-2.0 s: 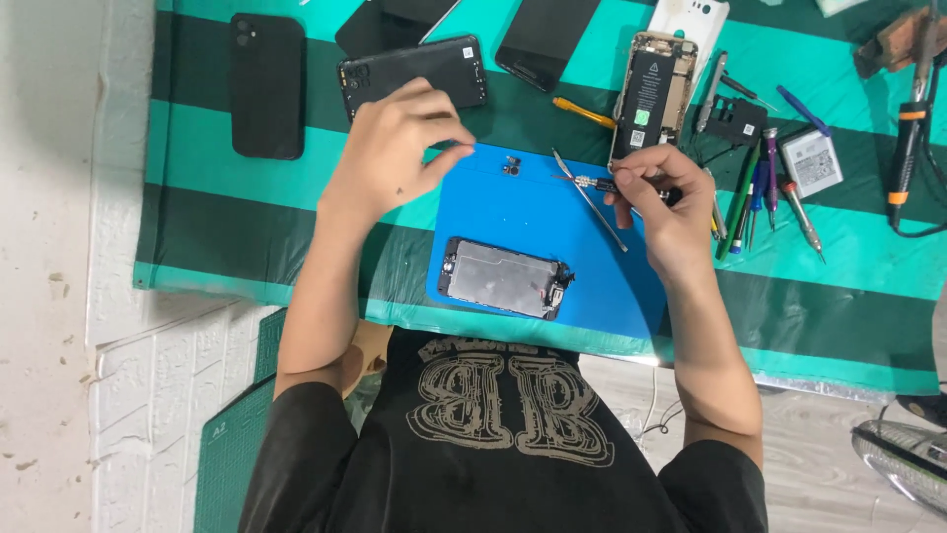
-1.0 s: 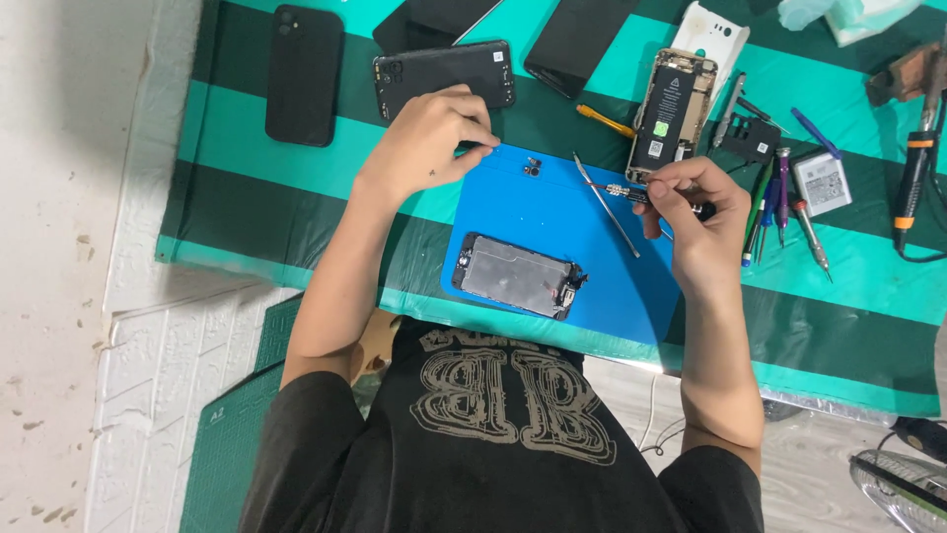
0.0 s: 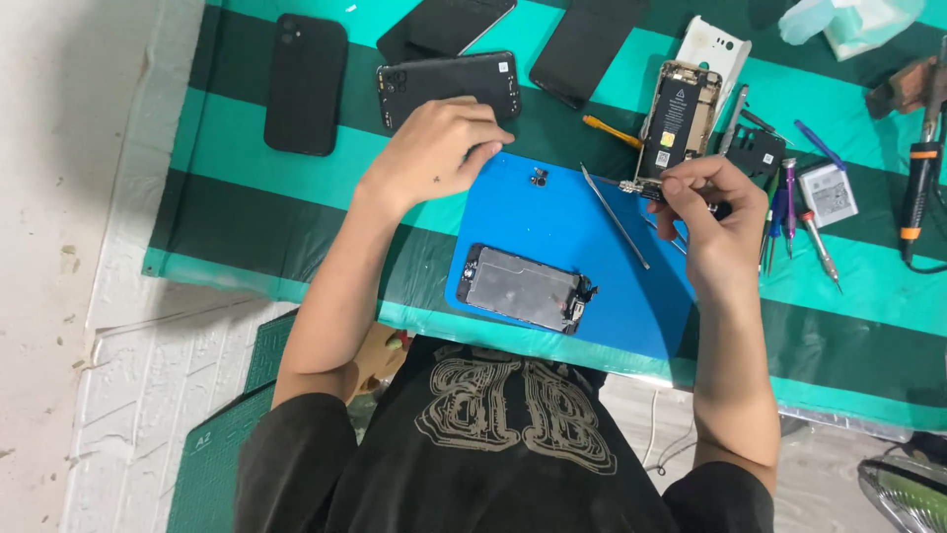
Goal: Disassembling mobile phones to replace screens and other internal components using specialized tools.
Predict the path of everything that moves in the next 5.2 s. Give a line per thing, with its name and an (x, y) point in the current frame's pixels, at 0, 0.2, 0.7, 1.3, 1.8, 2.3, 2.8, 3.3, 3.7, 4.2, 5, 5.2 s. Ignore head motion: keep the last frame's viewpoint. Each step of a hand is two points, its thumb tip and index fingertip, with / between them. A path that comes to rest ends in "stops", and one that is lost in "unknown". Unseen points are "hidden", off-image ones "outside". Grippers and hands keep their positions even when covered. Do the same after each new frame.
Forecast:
black phone screen assembly: (524, 289) (524, 289) (537, 279) (578, 132) (572, 129) (579, 137) (550, 99) (590, 124) (607, 159) (606, 173) (600, 168) (600, 166)
silver and purple screen backplate: (521, 289) (521, 289) (540, 281) (576, 135) (570, 134) (577, 140) (548, 106) (589, 128) (607, 166) (606, 178) (601, 174) (601, 172)
black precision screwdriver: (669, 197) (683, 190) (744, 180) (722, 225) (661, 242) (653, 245) (628, 237) hidden hidden hidden hidden hidden
left hand: (498, 142)/(510, 141) (522, 143)/(508, 140) (496, 317)/(549, 240) (576, 169)/(574, 115) (563, 198)/(553, 85) (561, 214)/(562, 77) (512, 131)/(509, 59) (550, 168)/(555, 87) (576, 225)/(593, 133) (589, 238)/(608, 141) (583, 230)/(601, 132) (584, 229)/(600, 131)
right hand: (666, 178)/(665, 185) (683, 175)/(684, 182) (758, 169)/(746, 177) (716, 224)/(716, 215) (653, 246)/(652, 233) (627, 246)/(645, 236) (604, 244)/(604, 225) (604, 224)/(607, 226) (620, 216)/(622, 219) stops

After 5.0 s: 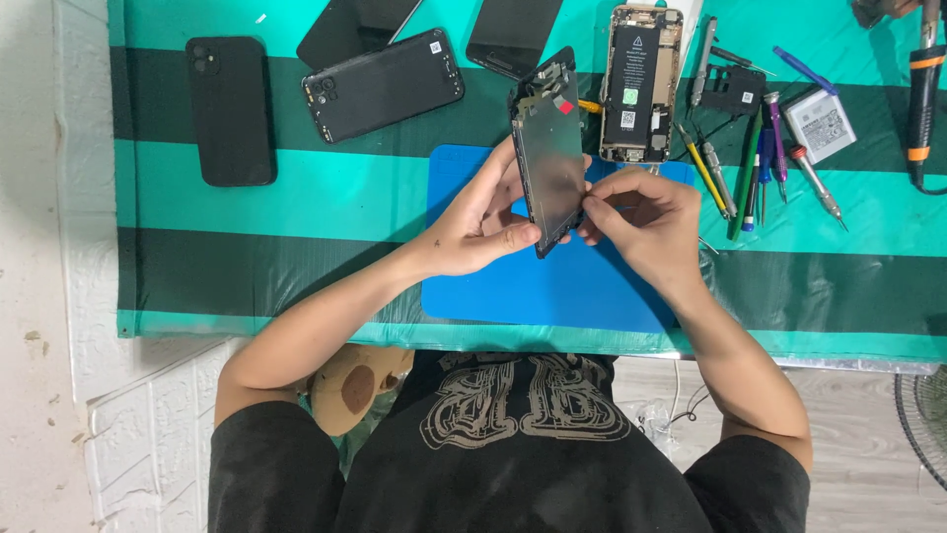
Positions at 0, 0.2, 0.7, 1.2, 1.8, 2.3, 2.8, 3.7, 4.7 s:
black phone screen assembly: (549, 155) (549, 154) (551, 158) (550, 151) (542, 142) (554, 147) (565, 160) (574, 154) (567, 140)
silver and purple screen backplate: (552, 161) (552, 160) (554, 164) (553, 159) (543, 147) (554, 153) (564, 165) (574, 159) (566, 146)
left hand: (541, 230)/(541, 117) (542, 228)/(539, 117) (537, 234)/(534, 128) (540, 228)/(533, 120) (516, 190)/(529, 101) (513, 204)/(547, 116) (512, 219)/(541, 128) (517, 205)/(539, 136) (514, 192)/(529, 125)
right hand: (587, 202)/(588, 203) (583, 200)/(585, 200) (590, 199)/(592, 206) (594, 203)/(601, 209) (582, 209)/(584, 205) (586, 236)/(581, 229) (587, 242)/(587, 253) (598, 239)/(595, 253) (601, 234)/(589, 245)

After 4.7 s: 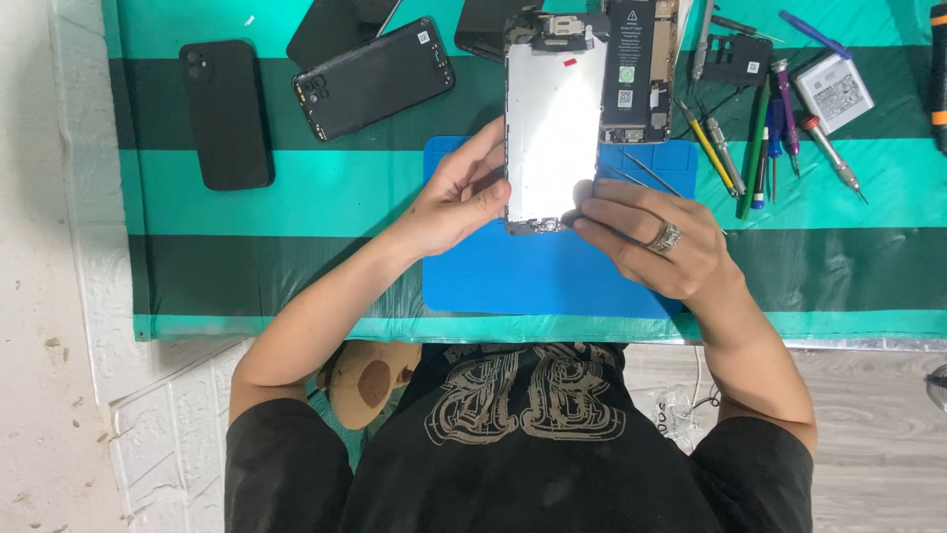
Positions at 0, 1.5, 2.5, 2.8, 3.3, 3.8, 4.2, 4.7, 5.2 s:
black phone screen assembly: (553, 126) (567, 151) (572, 146) (571, 146) (557, 138) (546, 127) (547, 130) (551, 133) (555, 135)
silver and purple screen backplate: (553, 132) (567, 156) (573, 151) (573, 150) (559, 143) (547, 134) (549, 136) (552, 140) (556, 141)
left hand: (505, 182)/(517, 112) (505, 198)/(526, 121) (530, 224)/(527, 144) (529, 214)/(526, 135) (521, 202)/(517, 129) (515, 201)/(504, 128) (525, 209)/(511, 131) stops
right hand: (590, 221)/(579, 233) (598, 267)/(553, 265) (542, 236)/(573, 209) (536, 242)/(560, 206) (556, 240)/(563, 195) (551, 226)/(547, 224) (552, 227)/(560, 230) (562, 230)/(563, 234) (563, 234)/(566, 237)

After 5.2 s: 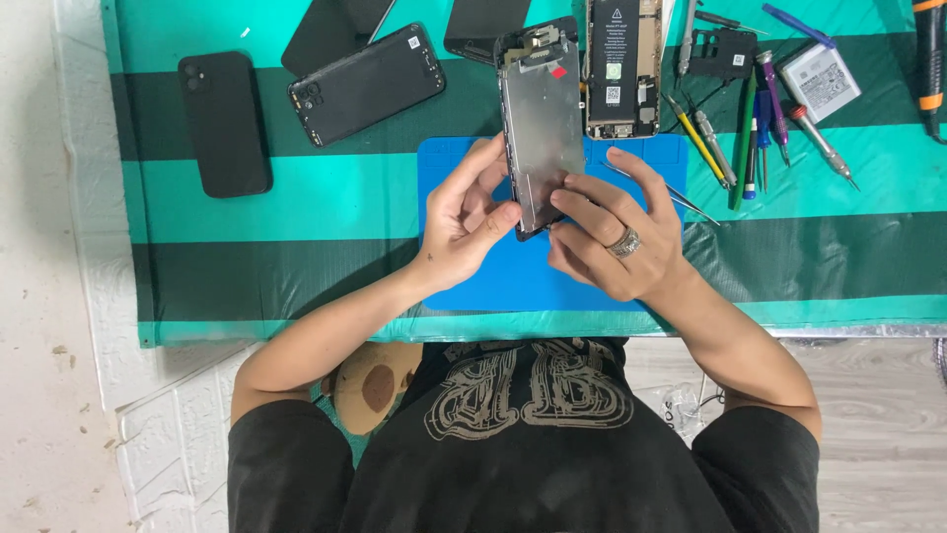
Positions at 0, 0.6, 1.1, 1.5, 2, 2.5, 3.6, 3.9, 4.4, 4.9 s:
black phone screen assembly: (542, 130) (540, 127) (542, 126) (543, 127) (536, 132) (544, 139) (530, 152) (521, 157) (539, 166) (541, 170)
silver and purple screen backplate: (543, 136) (543, 134) (545, 133) (551, 139) (565, 135) (587, 133) (576, 137) (568, 135) (563, 200) (564, 198)
left hand: (515, 207)/(501, 132) (508, 201)/(497, 133) (520, 202)/(507, 134) (525, 207)/(515, 140) (518, 196)/(509, 131) (521, 198)/(512, 129) (532, 220)/(508, 115) (531, 229)/(501, 110) (530, 230)/(519, 116) (520, 227)/(532, 132)
right hand: (552, 226)/(557, 230) (540, 233)/(549, 230) (527, 221)/(569, 176) (535, 218)/(590, 146) (560, 223)/(626, 126) (589, 213)/(649, 133) (612, 205)/(621, 150) (619, 198)/(611, 131) (543, 251)/(537, 175) (548, 213)/(543, 175)

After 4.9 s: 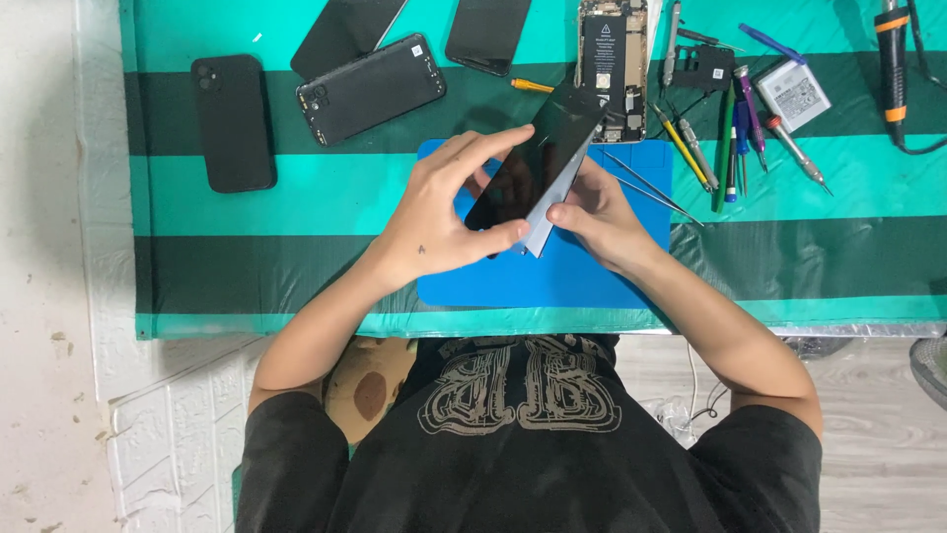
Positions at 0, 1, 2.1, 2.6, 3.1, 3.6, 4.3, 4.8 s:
black phone screen assembly: (536, 167) (526, 168) (542, 155) (546, 159) (545, 155) (548, 162) (533, 149) (494, 102)
silver and purple screen backplate: (556, 198) (557, 200) (556, 205) (557, 209) (563, 206) (566, 211) (555, 193) (589, 195)
left hand: (516, 222)/(527, 132) (498, 199)/(522, 143) (514, 218)/(530, 143) (519, 221)/(532, 150) (521, 221)/(523, 149) (521, 222)/(528, 152) (484, 177)/(526, 143) (431, 113)/(506, 122)
right hand: (542, 212)/(537, 177) (546, 234)/(540, 168) (536, 237)/(559, 149) (527, 237)/(545, 164) (523, 233)/(553, 156) (559, 209)/(574, 159) (555, 206)/(570, 136) (587, 241)/(569, 128)

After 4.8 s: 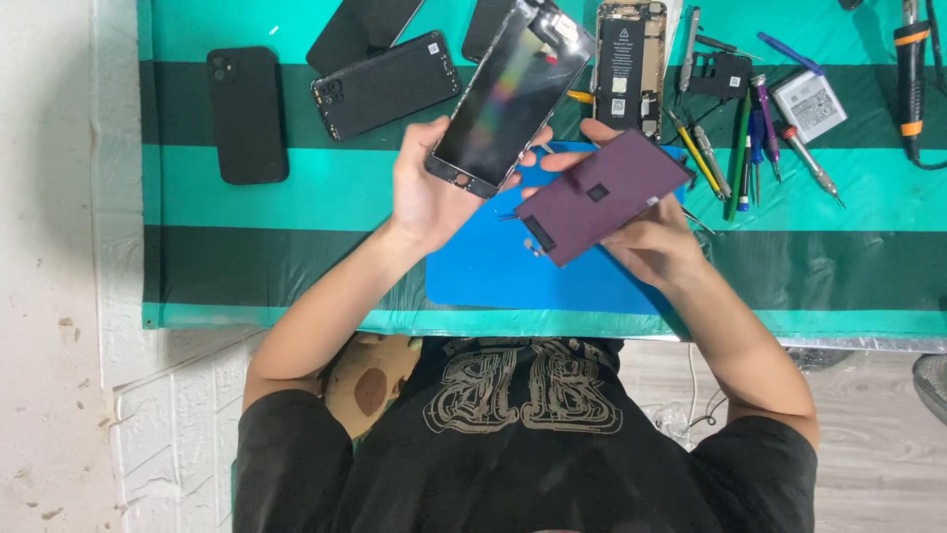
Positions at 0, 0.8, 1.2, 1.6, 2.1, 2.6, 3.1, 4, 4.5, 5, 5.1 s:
black phone screen assembly: (511, 98) (504, 97) (507, 100) (509, 102) (509, 101) (525, 124) (525, 112) (517, 104) (510, 88) (497, 81) (490, 62)
silver and purple screen backplate: (602, 195) (628, 206) (623, 212) (617, 224) (623, 210) (625, 206) (620, 203) (616, 194) stops
left hand: (447, 107)/(521, 119) (433, 120)/(522, 103) (434, 128)/(511, 112) (436, 129)/(512, 113) (437, 129)/(514, 115) (464, 152)/(526, 139) (529, 181)/(527, 155) (477, 155)/(514, 111) (509, 135)/(462, 83) (504, 131)/(436, 69) (481, 142)/(435, 48)
right hand: (598, 241)/(584, 126) (682, 178)/(593, 171) (620, 209)/(588, 186) (597, 231)/(578, 202) (659, 207)/(589, 179) (657, 196)/(589, 176) (653, 190)/(583, 173) (665, 174)/(586, 161) (650, 159)/(584, 161) stops

